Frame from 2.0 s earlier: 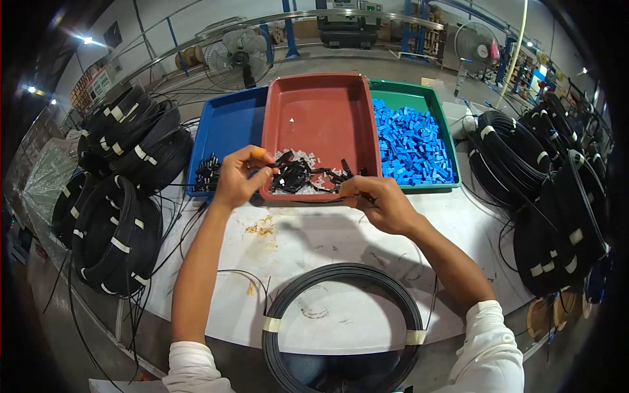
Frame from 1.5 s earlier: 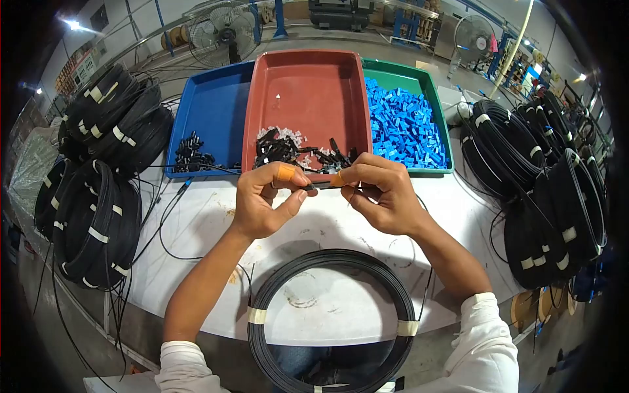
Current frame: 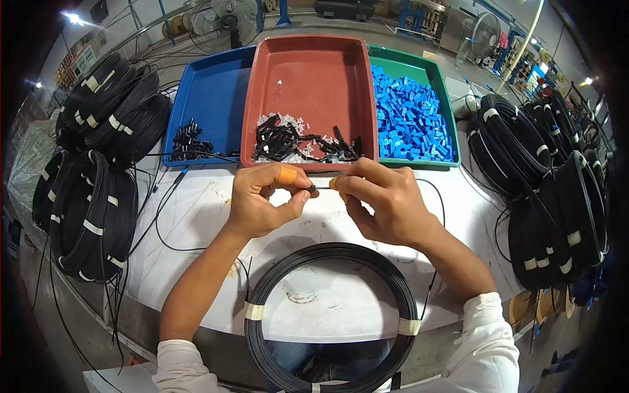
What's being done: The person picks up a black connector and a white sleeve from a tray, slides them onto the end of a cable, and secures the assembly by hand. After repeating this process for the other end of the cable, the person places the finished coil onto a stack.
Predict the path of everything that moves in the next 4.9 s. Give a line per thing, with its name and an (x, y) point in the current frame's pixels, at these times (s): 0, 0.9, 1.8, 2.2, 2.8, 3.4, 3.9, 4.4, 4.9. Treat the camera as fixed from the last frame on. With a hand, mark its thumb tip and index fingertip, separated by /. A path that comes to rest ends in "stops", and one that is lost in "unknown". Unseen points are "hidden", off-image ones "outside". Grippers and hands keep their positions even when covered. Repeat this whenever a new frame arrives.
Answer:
small black connector boot: (309, 189) (363, 193) (359, 196) (367, 193) (384, 187) (378, 193) hidden hidden hidden
small black screw cap: hidden hidden (202, 143) (257, 134) (317, 182) (314, 186) (317, 187) (327, 204) hidden
left hand: (304, 195)/(306, 184) (187, 133)/(196, 125) (201, 149)/(204, 144) (249, 141)/(249, 131) (317, 190)/(294, 130) (313, 191)/(291, 136) (314, 196)/(297, 144) (324, 211)/(311, 165) (316, 210)/(312, 174)
right hand: (352, 195)/(340, 188) (348, 196)/(338, 189) (344, 200)/(334, 194) (354, 183)/(344, 174) (352, 191)/(345, 182) (349, 194)/(342, 184) (349, 196)/(341, 185) (350, 207)/(346, 197) (337, 210)/(330, 200)

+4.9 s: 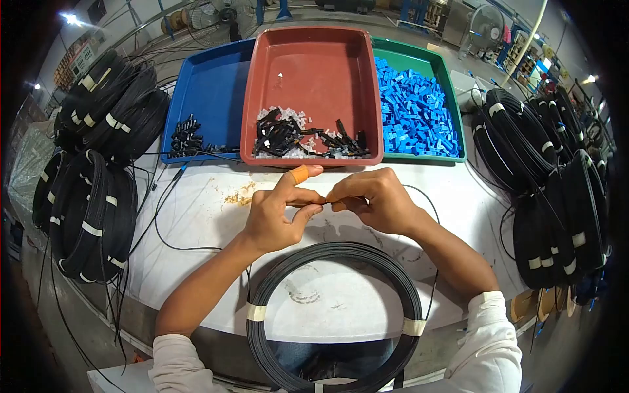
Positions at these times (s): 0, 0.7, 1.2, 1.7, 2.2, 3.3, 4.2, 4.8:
slim black connector body: hidden hidden hidden hidden (323, 133) (312, 186) (313, 184) (321, 194)
left hand: (319, 208)/(315, 170) (353, 148)/(364, 145) (329, 123)/(336, 123) (340, 148)/(347, 140) (319, 132)/(319, 124) (318, 188)/(307, 164) (310, 189)/(305, 173) (310, 197)/(318, 192)
right hand: (341, 207)/(334, 197) (327, 224)/(320, 215) (328, 225)/(321, 217) (327, 225)/(320, 218) (345, 193)/(340, 186) (348, 194)/(345, 185) (350, 193)/(350, 189) (349, 197)/(346, 193)

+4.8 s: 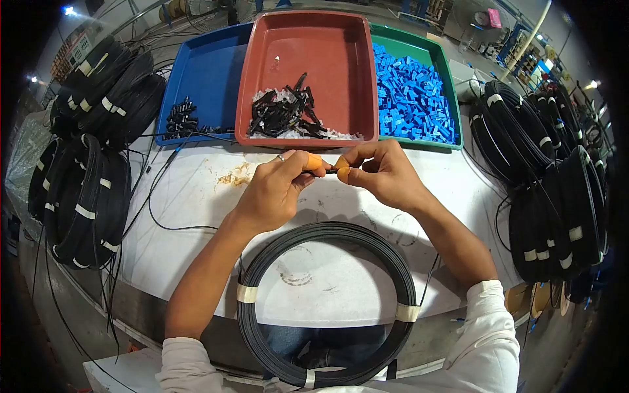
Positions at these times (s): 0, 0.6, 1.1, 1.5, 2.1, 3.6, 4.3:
slim black connector body: (314, 172) (307, 172) (303, 172) (302, 172) (299, 173) (309, 181) (304, 177)
left hand: (304, 176)/(311, 170) (310, 176)/(320, 170) (317, 180)/(315, 166) (317, 180)/(317, 162) (318, 181)/(301, 162) (325, 181)/(295, 154) (318, 181)/(281, 154)

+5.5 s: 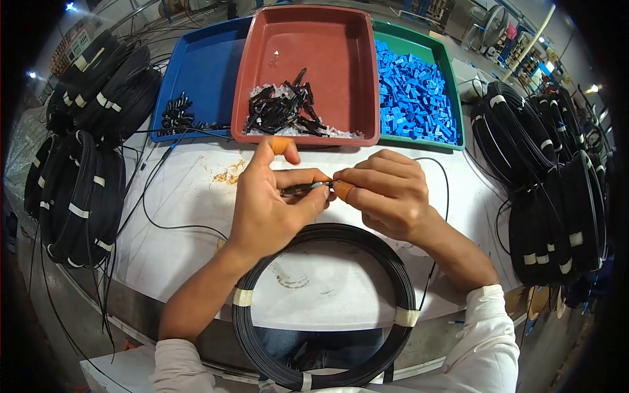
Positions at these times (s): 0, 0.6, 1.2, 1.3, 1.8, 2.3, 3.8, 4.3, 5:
slim black connector body: hidden hidden hidden hidden hidden hidden (309, 90) (299, 152) (310, 175)
left hand: (325, 189)/(293, 166) (314, 178)/(306, 152) (297, 188)/(311, 162) (300, 185)/(308, 156) (313, 183)/(316, 156) (309, 177)/(300, 159) (310, 94)/(308, 71) (298, 155)/(292, 127) (300, 180)/(302, 157)
right hand: (352, 185)/(346, 191) (351, 176)/(348, 180) (346, 199)/(341, 189) (344, 194)/(345, 185) (352, 184)/(339, 179) (336, 203)/(343, 201) (349, 173)/(347, 166) (342, 182)/(337, 174) (344, 178)/(340, 170)

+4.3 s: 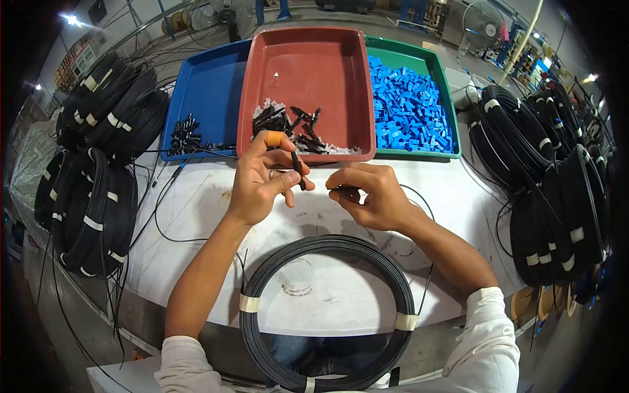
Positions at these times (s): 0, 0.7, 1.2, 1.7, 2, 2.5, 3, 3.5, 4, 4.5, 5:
slim black connector body: (298, 170) (308, 191) (307, 192) (305, 192) (316, 196) (319, 200) (319, 200) (320, 201) (321, 201) (311, 197) (306, 197)
left hand: (297, 173)/(291, 148) (300, 195)/(300, 175) (300, 200)/(299, 182) (301, 198)/(304, 186) (301, 201)/(308, 194) (297, 201)/(308, 200) (290, 199)/(307, 198) (285, 201)/(309, 200) (299, 202)/(314, 199) (315, 205)/(316, 189) (315, 202)/(315, 194)
right hand: (339, 196)/(334, 189) (340, 193)/(336, 185) (346, 192)/(343, 182) (344, 191)/(344, 184) (342, 202)/(337, 197) (347, 207)/(336, 200) (340, 203)/(334, 200) stops

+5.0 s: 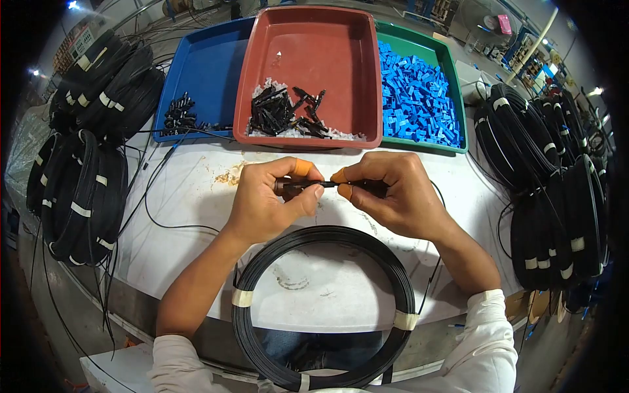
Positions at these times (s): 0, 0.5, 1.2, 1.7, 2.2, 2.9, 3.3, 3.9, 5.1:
slim black connector body: (308, 185) (295, 178) (301, 191) (307, 193) (315, 204) (314, 191) (317, 205) (316, 202) (318, 210)
left hand: (319, 190)/(319, 181) (308, 184)/(304, 179) (321, 193)/(321, 186) (319, 202)/(316, 187) (327, 211)/(322, 193) (297, 206)/(294, 203) (313, 220)/(303, 219) (309, 216)/(298, 226) (308, 221)/(303, 220)
right hand: (347, 192)/(342, 181) (351, 180)/(345, 174) (344, 200)/(343, 197) (341, 192)/(343, 195) (355, 212)/(347, 204) (343, 191)/(338, 184) (341, 203)/(337, 197) (347, 201)/(335, 192) (343, 213)/(335, 201)

